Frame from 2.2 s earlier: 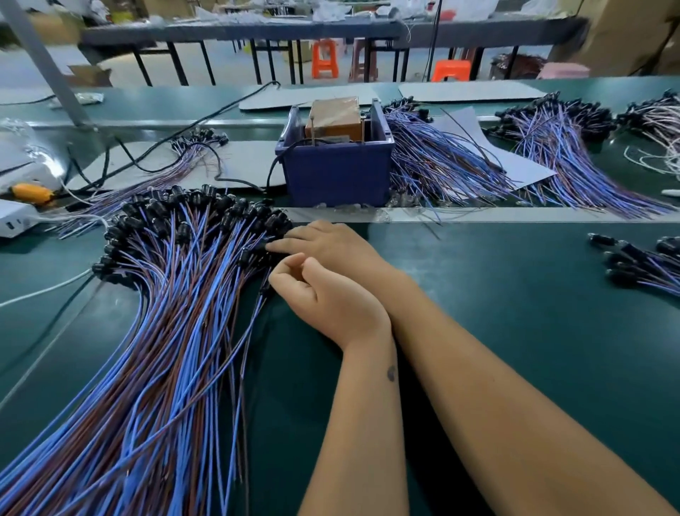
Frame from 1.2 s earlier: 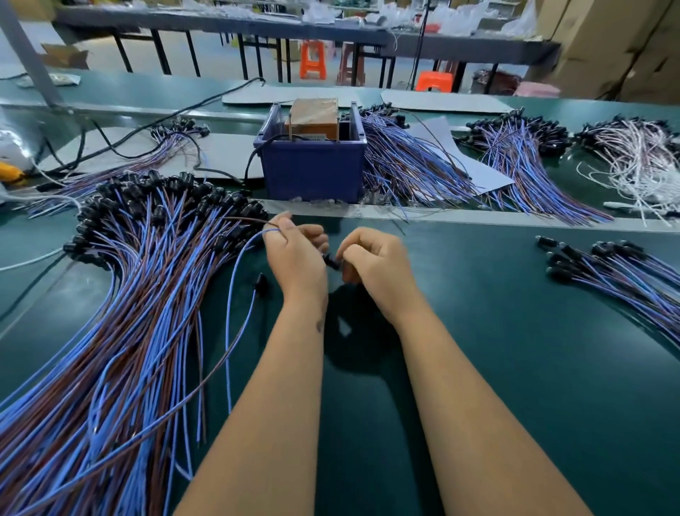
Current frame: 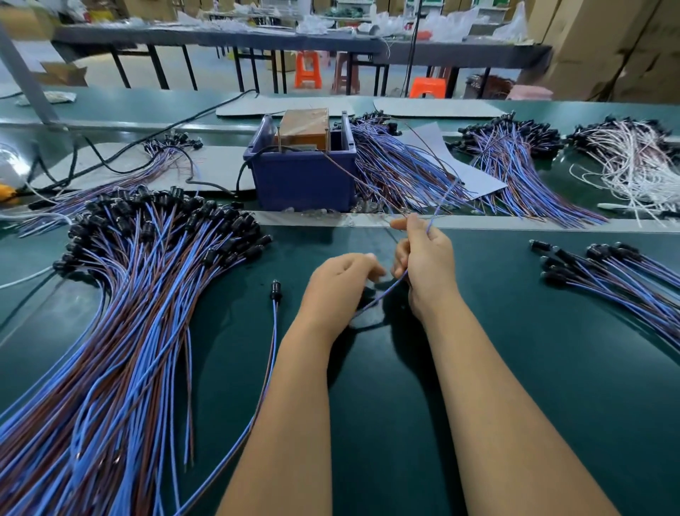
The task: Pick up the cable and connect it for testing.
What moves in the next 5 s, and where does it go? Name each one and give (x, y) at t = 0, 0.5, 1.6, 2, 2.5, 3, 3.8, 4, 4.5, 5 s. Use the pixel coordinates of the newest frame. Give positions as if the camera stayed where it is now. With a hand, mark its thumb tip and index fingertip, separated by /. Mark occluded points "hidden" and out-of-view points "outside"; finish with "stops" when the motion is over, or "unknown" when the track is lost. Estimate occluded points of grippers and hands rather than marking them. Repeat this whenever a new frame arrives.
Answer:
blue and brown cable with black bulb socket: (406, 271) (384, 271) (386, 277) (374, 286) (374, 285) (371, 281) stops
blue and brown cable with black bulb socket: (250, 423) (192, 370) (197, 398) stops
left hand: (371, 258)/(387, 280) (264, 236)/(280, 249) (276, 226)/(294, 231) (311, 232)/(326, 241) (268, 227)/(282, 235) (262, 230)/(274, 235) (250, 236)/(260, 229) (253, 235)/(264, 228) (261, 235)/(271, 229) (261, 236)/(271, 228)
right hand: (410, 216)/(393, 228) (372, 219)/(354, 234) (385, 220)/(368, 234) (362, 225)/(346, 249) (366, 234)/(350, 250) stops

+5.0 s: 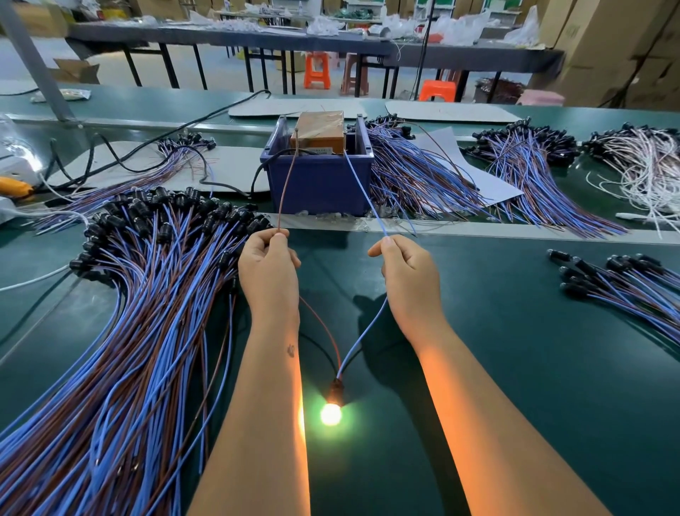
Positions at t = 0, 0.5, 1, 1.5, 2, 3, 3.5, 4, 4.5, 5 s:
blue and brown cable with black bulb socket: (388, 287) (388, 287) (369, 292) (321, 273) (397, 259) outside hidden hidden hidden hidden
blue and brown cable with black bulb socket: hidden hidden hidden hidden hidden hidden hidden (215, 308) (251, 280) (302, 229)
left hand: (278, 240)/(288, 232) (278, 240)/(290, 233) (336, 230)/(358, 229) (318, 223)/(324, 227) (396, 267)/(402, 263) (501, 316)/(538, 322) (250, 262)/(259, 253) (266, 253)/(277, 250) (298, 249)/(318, 241) (319, 228)/(344, 238)
right hand: (388, 241)/(370, 258) (387, 243)/(371, 258) (357, 242)/(344, 264) (319, 284)/(330, 246) (444, 227)/(428, 238) (573, 283)/(585, 259) (273, 263)/(264, 241) (270, 256)/(272, 258) (355, 222)/(354, 219) (363, 242)/(348, 268)

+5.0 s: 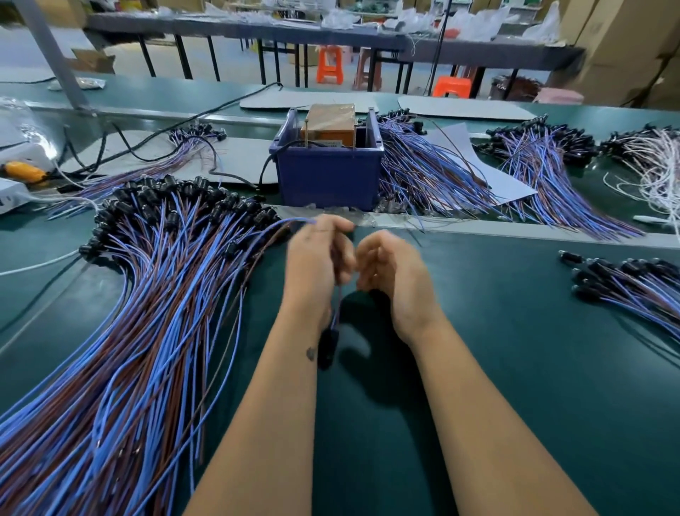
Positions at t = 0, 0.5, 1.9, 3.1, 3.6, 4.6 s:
blue and brown cable with black bulb socket: (308, 221) (404, 278) (404, 281) (379, 282) (386, 285) (393, 281)
left hand: (326, 221)/(350, 232) (412, 311)/(417, 339) (388, 238)/(396, 243) (313, 227)/(320, 230) (289, 231)/(289, 242) (294, 231)/(296, 236)
right hand: (370, 236)/(354, 262) (385, 240)/(374, 237) (395, 238)/(389, 229) (379, 227)/(370, 228) (390, 231)/(381, 231) (402, 232)/(394, 227)

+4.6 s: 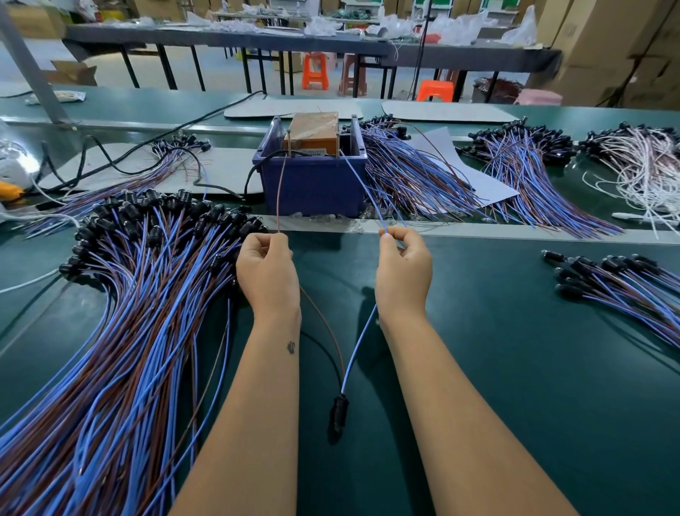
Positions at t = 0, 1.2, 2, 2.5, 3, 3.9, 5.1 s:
blue and brown cable with black bulb socket: (380, 287) (378, 289) (377, 288) (377, 290) (350, 283) (489, 295) outside
left hand: (280, 241)/(281, 246) (285, 235)/(289, 242) (287, 239)/(288, 246) (294, 235)/(297, 242) (326, 228)/(337, 234) (471, 306)/(477, 315) (399, 253)/(417, 255)
right hand: (388, 238)/(379, 234) (383, 235)/(373, 236) (384, 235)/(373, 233) (385, 229)/(375, 226) (338, 239)/(321, 243) (480, 237)/(472, 250) (428, 279)/(430, 251)

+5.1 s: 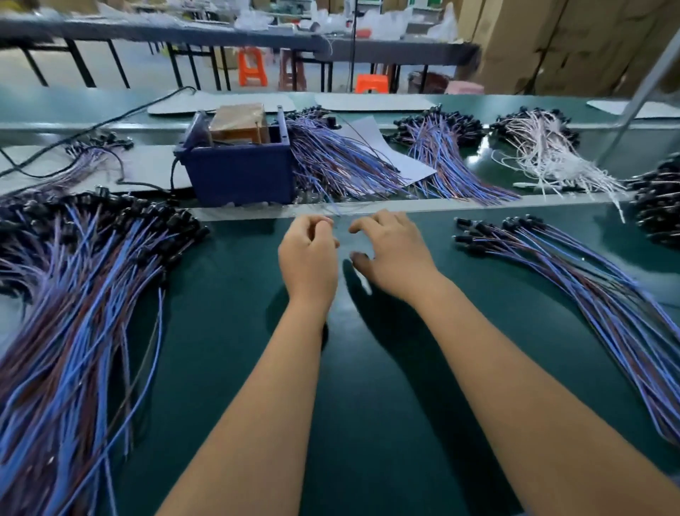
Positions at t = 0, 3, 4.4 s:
blue and brown cable with black bulb socket: hidden (243, 193) (269, 271)
left hand: (320, 229)/(334, 228) (249, 209)/(260, 212) (251, 213)/(274, 210)
right hand: (351, 250)/(352, 226) (313, 217)/(310, 223) (276, 223)/(262, 232)

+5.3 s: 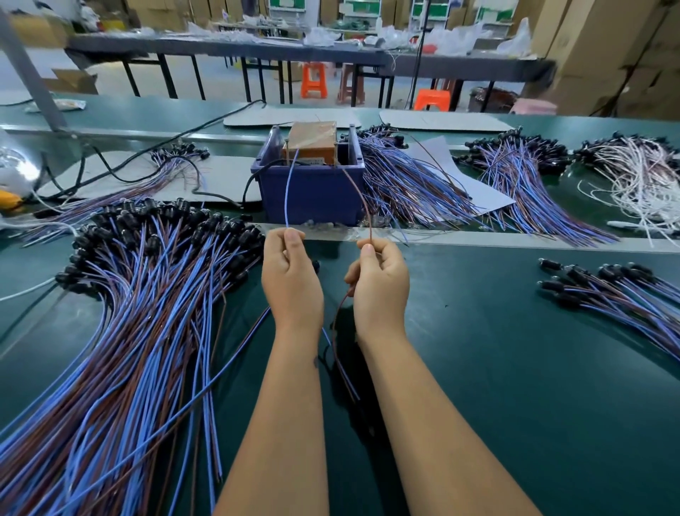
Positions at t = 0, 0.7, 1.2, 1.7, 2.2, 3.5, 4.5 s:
blue and brown cable with black bulb socket: (348, 293) (348, 293) (347, 290) (347, 290) (348, 291) (342, 239) outside
left hand: (287, 231)/(305, 244) (283, 239)/(303, 248) (278, 239)/(299, 250) (280, 239)/(301, 248) (280, 238)/(301, 248) (310, 228)/(311, 232) (607, 374)/(658, 382)
right hand: (369, 248)/(356, 246) (367, 253)/(356, 254) (365, 249)/(352, 248) (362, 249)/(348, 249) (368, 246)/(354, 247) (400, 231)/(374, 235) (654, 305)/outside

